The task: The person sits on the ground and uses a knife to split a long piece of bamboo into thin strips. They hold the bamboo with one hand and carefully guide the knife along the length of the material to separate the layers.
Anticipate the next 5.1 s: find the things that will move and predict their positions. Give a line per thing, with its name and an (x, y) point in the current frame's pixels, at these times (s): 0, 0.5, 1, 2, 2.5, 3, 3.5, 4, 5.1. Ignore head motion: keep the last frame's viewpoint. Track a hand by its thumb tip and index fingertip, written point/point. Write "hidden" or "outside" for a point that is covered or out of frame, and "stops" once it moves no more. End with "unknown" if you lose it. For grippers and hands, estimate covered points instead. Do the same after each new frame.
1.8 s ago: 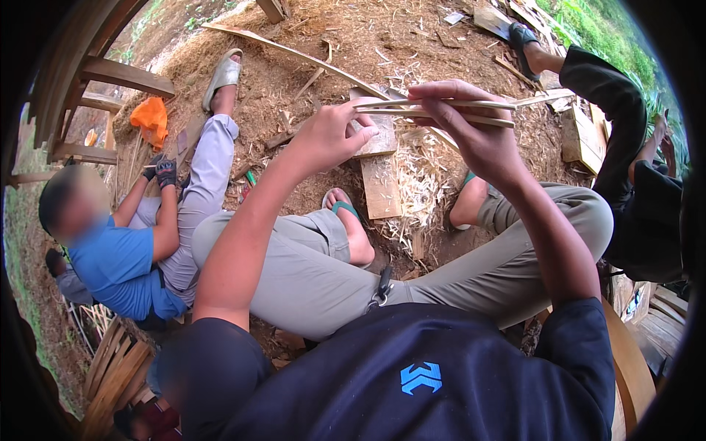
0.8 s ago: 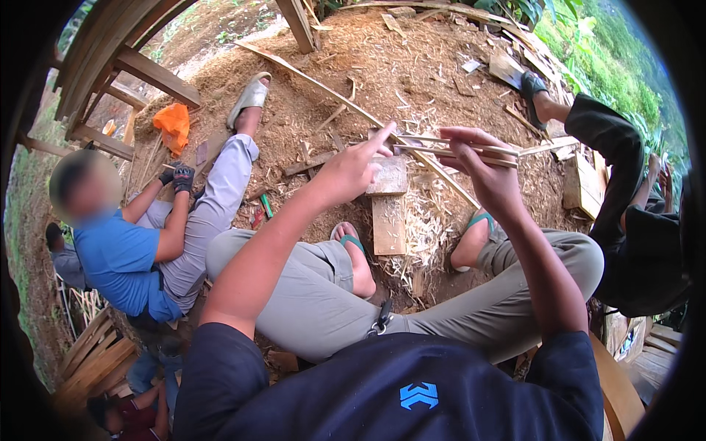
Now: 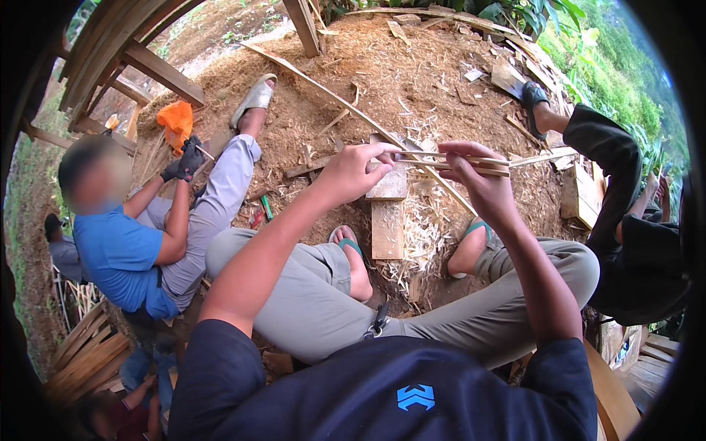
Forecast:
thin wooden chopstick: (450, 155) (455, 154) (455, 156) (455, 155) (452, 157) (453, 161) (444, 175) (442, 180) (436, 171)
thin wooden chopstick: (450, 165) (455, 163) (455, 165) (454, 164) (451, 166) (453, 169) (443, 181) (440, 185) (436, 172)
left hand: (386, 169)/(397, 149) (393, 170)/(394, 158) (393, 169)/(393, 158) (390, 167)/(390, 155) (391, 163)/(391, 156) (390, 163)/(390, 161) (393, 169)/(393, 163) (393, 172)/(393, 164) (400, 179)/(400, 181)
right hand: (452, 155)/(441, 146) (456, 150)/(445, 144) (454, 154)/(445, 146) (454, 152)/(445, 145) (453, 154)/(444, 148) (451, 160)/(441, 151) (438, 179)/(431, 170) (438, 187)/(428, 177) unknown

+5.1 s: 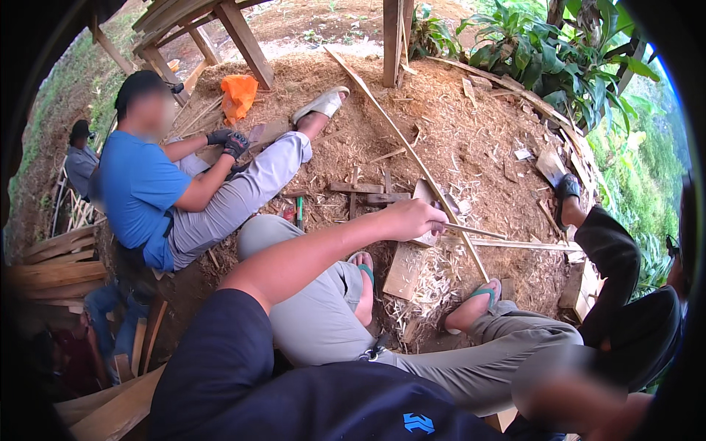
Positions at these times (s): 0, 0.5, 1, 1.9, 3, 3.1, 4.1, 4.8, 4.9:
thin wooden chopstick: (472, 230) (469, 232) (467, 226) (468, 215) (550, 160) (552, 149) (479, 130) (470, 127) (469, 127)
thin wooden chopstick: (472, 232) (469, 233) (467, 228) (468, 216) (548, 167) (550, 156) (478, 133) (469, 131) (468, 131)
left hand: (440, 228)/(439, 229) (437, 229)/(437, 230) (435, 225)/(435, 225) (434, 213)/(436, 217) (496, 159)/(480, 158) (495, 140)/(480, 137) (456, 114)/(448, 110) (438, 108)/(436, 106) (438, 108)/(436, 107)

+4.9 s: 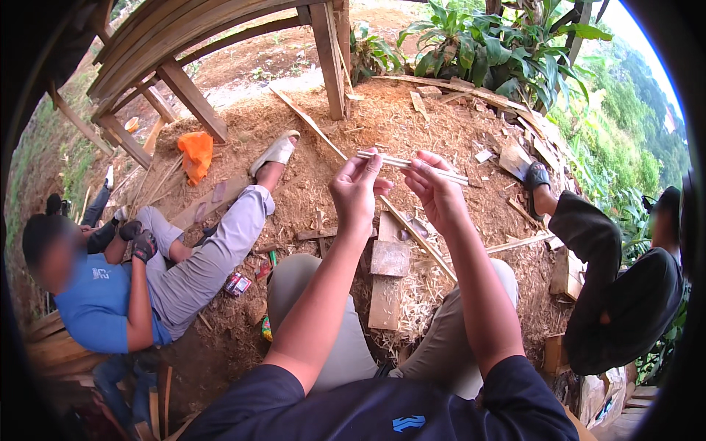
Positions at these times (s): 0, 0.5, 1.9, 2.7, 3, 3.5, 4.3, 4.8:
right hand: (419, 162)/(420, 155) (425, 159)/(424, 152) (430, 157)/(428, 146) (436, 154)/(434, 143) (436, 156)/(433, 146) (431, 158)/(428, 150) (418, 169)/(416, 161) (427, 159)/(430, 149)

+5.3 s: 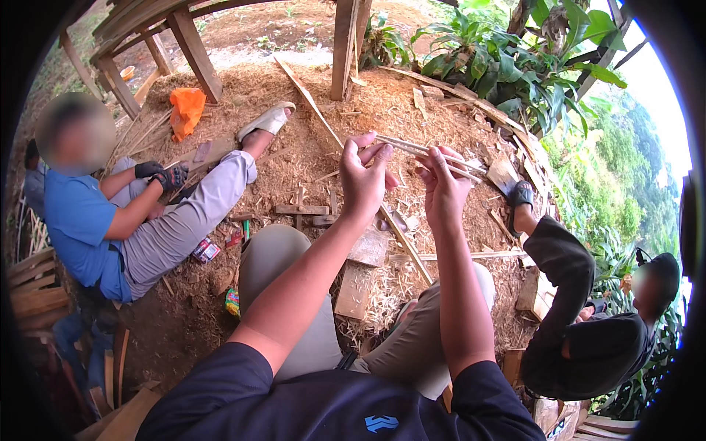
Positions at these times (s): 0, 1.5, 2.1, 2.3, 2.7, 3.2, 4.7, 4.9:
thin wooden chopstick: (430, 151) (425, 151) (422, 151) (422, 151) (439, 153) (448, 173) (444, 159) (445, 159)
thin wooden chopstick: (428, 158) (428, 159) (427, 159) (427, 159) (446, 161) (464, 185) (462, 173) (462, 172)
left hand: (390, 147)/(376, 137) (383, 143)/(373, 135) (383, 142)/(378, 131) (384, 142)/(380, 134) (401, 158)/(398, 151) (415, 209)/(416, 198) (412, 186)/(414, 178) (410, 181)/(409, 173)
right hand: (437, 152)/(439, 146) (437, 154)/(439, 146) (436, 153)/(437, 148) (438, 152)/(439, 147) (456, 153)/(455, 145) (465, 174)/(464, 165) (469, 164)/(464, 146) (468, 164)/(463, 146)

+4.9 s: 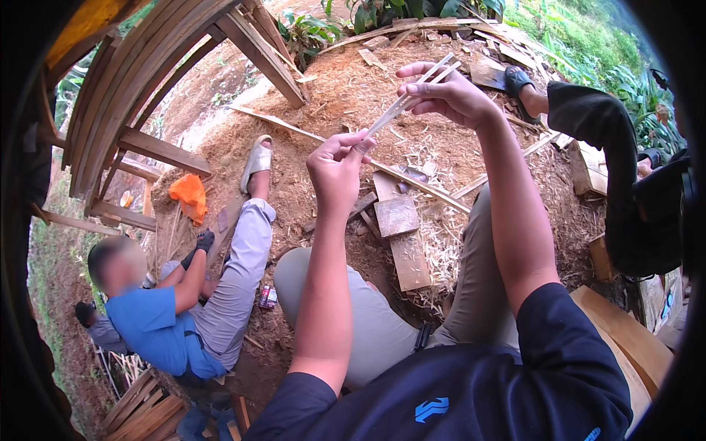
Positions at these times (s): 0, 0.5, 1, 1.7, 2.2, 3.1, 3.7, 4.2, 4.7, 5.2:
thin wooden chopstick: (409, 95) (362, 105) (354, 175) (354, 175) (351, 165) (372, 188) (347, 147) (384, 148) (376, 141) (376, 139)
thin wooden chopstick: (414, 98) (411, 97) (400, 117) (367, 157) hidden hidden (379, 121) (408, 104) (391, 136) (383, 137)
left hand: (370, 139)/(367, 133) (369, 139)/(369, 133) (288, 165)/(289, 158) (257, 139)/(261, 134) (253, 138)/(258, 134) (269, 131)/(274, 128) (322, 130)/(323, 126) (373, 163)/(375, 159) (382, 152)/(383, 151) (386, 154)/(393, 152)
right hand: (412, 86)/(399, 74) (407, 85)/(394, 77) (385, 130)/(385, 131) (369, 171)/(372, 170) (366, 174)/(370, 174) (364, 168)/(372, 166) (385, 141)/(387, 134) (391, 134)/(399, 134) (386, 115)/(367, 118) (374, 128)/(370, 125)

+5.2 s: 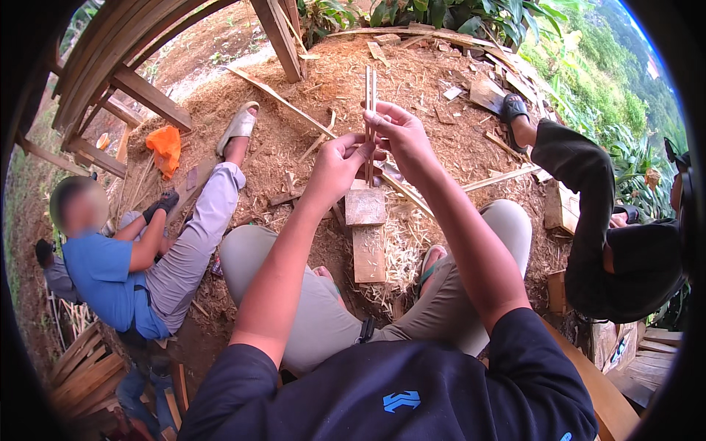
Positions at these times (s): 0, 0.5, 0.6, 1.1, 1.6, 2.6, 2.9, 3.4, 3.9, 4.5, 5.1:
thin wooden chopstick: (367, 123) (380, 131) (382, 134) (382, 138) (389, 138) (400, 112) (404, 96) (382, 105) (359, 111) (326, 117) (324, 118)
thin wooden chopstick: (373, 126) (384, 132) (385, 135) (386, 139) (392, 141) (403, 114) (406, 100) (384, 109) (359, 117) (326, 121) (321, 123)
left hand: (371, 142)/(378, 143) (377, 152)/(385, 153) (378, 155)/(386, 157) (379, 158)/(387, 161) (381, 162)/(385, 164) (369, 146)/(372, 141) (353, 127)/(348, 117) (346, 125)/(340, 113) (335, 117)/(333, 109) (325, 113)/(333, 115) (337, 124)/(330, 116)
right hand: (367, 114)/(363, 112) (391, 92)/(384, 98) (405, 84)/(391, 99) (414, 84)/(394, 89) (415, 81)/(399, 92) (416, 88)/(412, 85) (433, 78)/(430, 74) (412, 92)/(409, 84) (386, 109)/(382, 101) (368, 119)/(362, 114) (352, 139)/(350, 135)

